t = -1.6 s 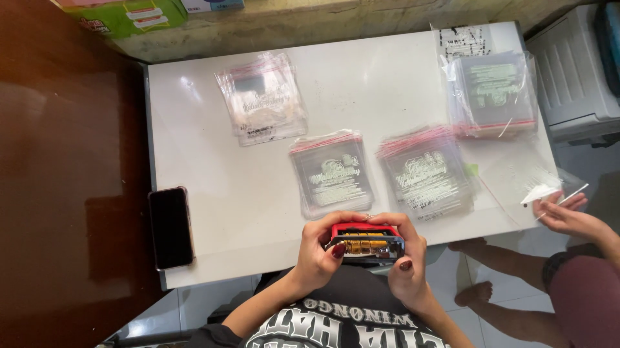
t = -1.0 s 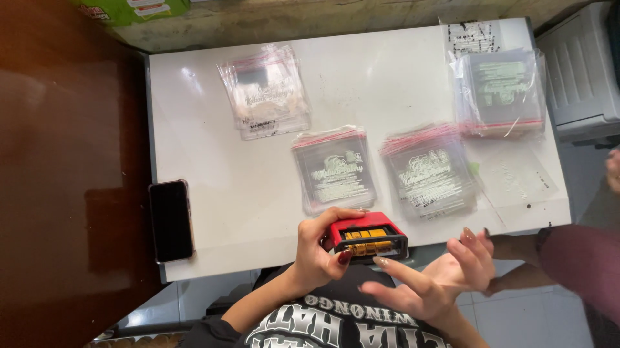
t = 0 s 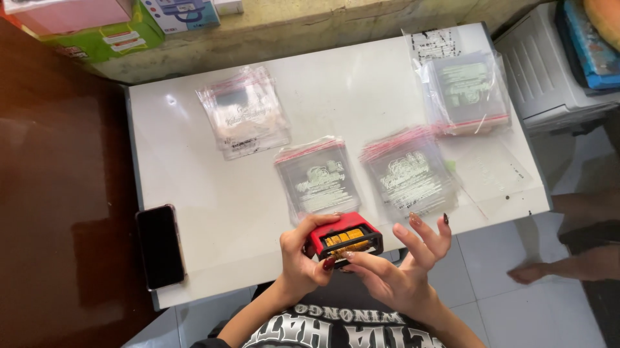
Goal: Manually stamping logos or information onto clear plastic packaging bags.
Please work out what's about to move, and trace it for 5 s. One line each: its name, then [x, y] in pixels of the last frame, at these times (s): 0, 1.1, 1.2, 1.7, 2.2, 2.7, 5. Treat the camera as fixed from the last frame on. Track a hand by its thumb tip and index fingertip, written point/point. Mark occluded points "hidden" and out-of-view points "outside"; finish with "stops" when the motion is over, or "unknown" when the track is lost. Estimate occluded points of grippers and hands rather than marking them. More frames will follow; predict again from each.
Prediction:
red self-inking stamp: [346, 241] [357, 247] [357, 244] [334, 210] [318, 217] [316, 220] [463, 180]
left hand: [341, 259]/[334, 219] [324, 251]/[351, 229] [321, 249]/[352, 228] [287, 189]/[283, 169] [303, 186]/[298, 163] [305, 192]/[302, 170] unknown
right hand: [347, 264]/[355, 257] [356, 263]/[374, 205] [357, 260]/[365, 214] [345, 218]/[336, 192] [306, 230]/[301, 206] [307, 215]/[313, 209] [446, 162]/[452, 157]

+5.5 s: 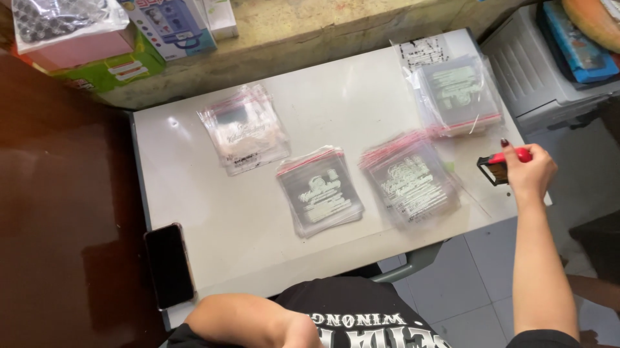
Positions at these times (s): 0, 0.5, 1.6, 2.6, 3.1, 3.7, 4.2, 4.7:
red self-inking stamp: [503, 165] [567, 153] [444, 150] [333, 131] stops
thick stack of clear printed bags: [410, 179] [410, 179] [410, 179] [410, 179] [410, 179] [406, 188] [414, 193] [398, 216]
right hand: [503, 148]/[515, 155] outside/[582, 141] [446, 152]/[451, 135] [353, 133]/[364, 98] [444, 162]/[445, 146] [413, 170]/[414, 155] [436, 184]/[428, 162] [424, 208]/[413, 194]

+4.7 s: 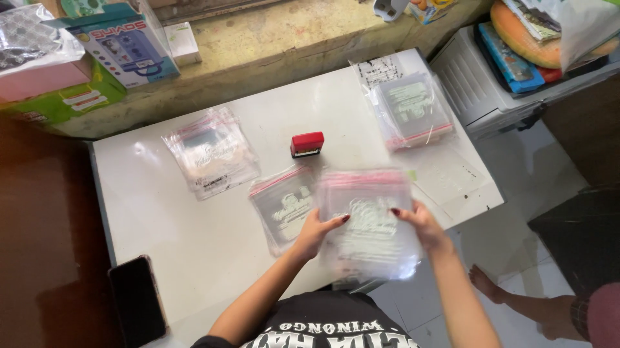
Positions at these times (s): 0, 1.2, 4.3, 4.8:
thick stack of clear printed bags: [366, 224] [368, 251] [394, 205] [376, 210]
right hand: [397, 214]/[387, 201] [383, 256]/[379, 254] [396, 212]/[387, 214] [388, 214]/[381, 213]

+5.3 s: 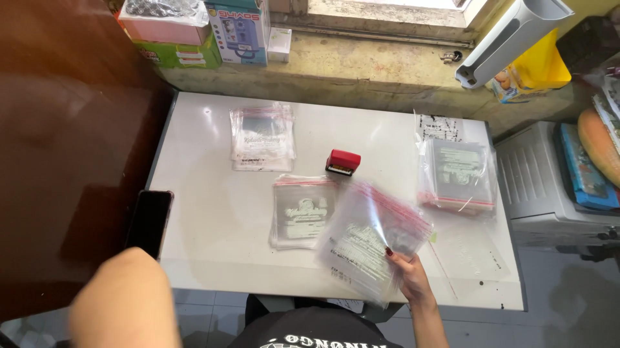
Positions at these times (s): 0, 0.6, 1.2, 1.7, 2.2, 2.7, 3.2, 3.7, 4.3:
thick stack of clear printed bags: [373, 240] [325, 256] [236, 218] [238, 217] [239, 218] [240, 220] [245, 221] [240, 221] [240, 221]
thin stack of clear printed bags: [302, 212] [302, 212] [302, 212] [302, 212] [308, 221] [307, 221] [360, 240] [355, 237] [353, 239]
right hand: [391, 254]/[385, 250] [348, 257]/[350, 251] [383, 246]/[377, 234] [349, 227]/[354, 207] [326, 221]/[329, 208] [322, 225]/[334, 204] [374, 242]/[382, 221] [380, 241]/[392, 219] [382, 253]/[386, 235]

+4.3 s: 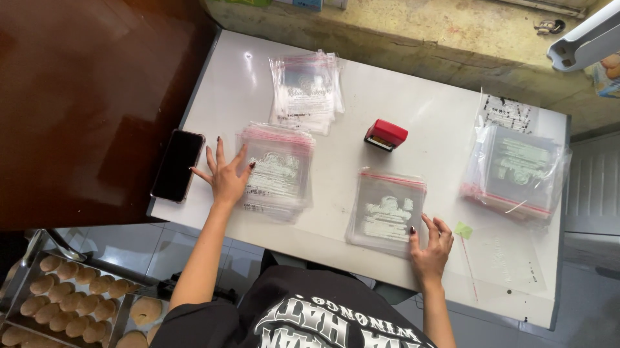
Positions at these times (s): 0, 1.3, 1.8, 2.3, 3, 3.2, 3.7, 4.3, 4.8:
left hand: [252, 168]/[247, 148] [301, 237]/[292, 213] unknown
right hand: [414, 234]/[423, 217] [393, 253]/[412, 238] [399, 254]/[417, 238] [397, 257]/[415, 242] [397, 256]/[416, 241] [396, 256]/[414, 241] [394, 257]/[410, 243] stops

